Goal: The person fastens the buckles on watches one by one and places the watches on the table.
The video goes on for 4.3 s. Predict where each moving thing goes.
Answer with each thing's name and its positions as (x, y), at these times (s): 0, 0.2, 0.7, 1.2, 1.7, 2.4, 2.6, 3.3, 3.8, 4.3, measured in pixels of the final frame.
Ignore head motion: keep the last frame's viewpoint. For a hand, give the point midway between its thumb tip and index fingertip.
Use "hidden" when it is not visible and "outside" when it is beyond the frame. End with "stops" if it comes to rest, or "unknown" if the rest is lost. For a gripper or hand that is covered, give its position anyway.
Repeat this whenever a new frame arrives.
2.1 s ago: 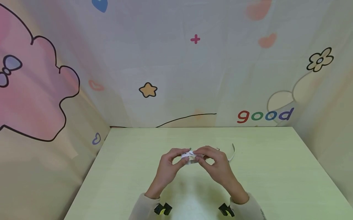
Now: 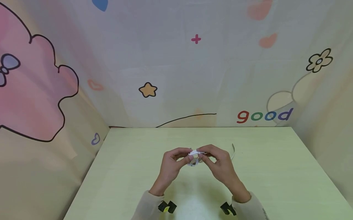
white watch with rectangular face: (194, 158) (194, 157) (196, 157) (196, 159) (198, 161) (195, 158) (193, 160) (190, 159) (186, 158) (179, 157)
left hand: (194, 151) (194, 150) (195, 151) (195, 153) (196, 152) (193, 148) (192, 150) (187, 150) (182, 149) (175, 147)
right hand: (199, 151) (199, 150) (201, 151) (201, 153) (202, 151) (198, 147) (196, 149) (193, 149) (188, 147) (182, 146)

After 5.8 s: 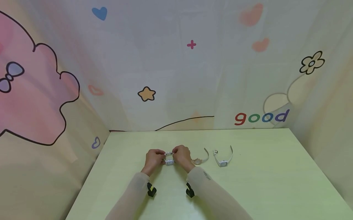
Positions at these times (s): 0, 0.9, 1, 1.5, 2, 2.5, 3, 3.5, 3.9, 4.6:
white watch with rectangular face: (169, 159) (162, 157) stops
round gold-faced watch with white strap: (199, 161) (199, 161) (199, 161) (199, 161) (199, 161) (199, 161) (199, 161) (189, 161) stops
left hand: (168, 152) (168, 148) (169, 147) (178, 147) (186, 145) (189, 146) (188, 151) (190, 152) (191, 150) (193, 148)
right hand: (176, 151) (180, 145) (182, 144) (192, 142) (203, 143) (208, 146) (209, 151) (208, 150) (206, 150) (205, 145)

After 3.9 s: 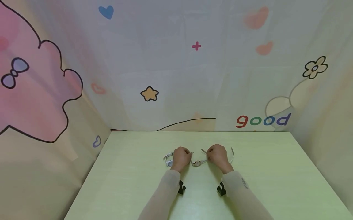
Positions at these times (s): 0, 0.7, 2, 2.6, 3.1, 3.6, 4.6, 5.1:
round gold-faced watch with white strap: (197, 163) (200, 161) (194, 144) (193, 141) hidden hidden (193, 138) (195, 133)
left hand: (192, 151) (194, 149) (195, 144) (195, 146) (196, 146) (196, 147) (198, 149) (198, 150)
right hand: (208, 151) (207, 146) (202, 147) (201, 149) (199, 150) (199, 151) stops

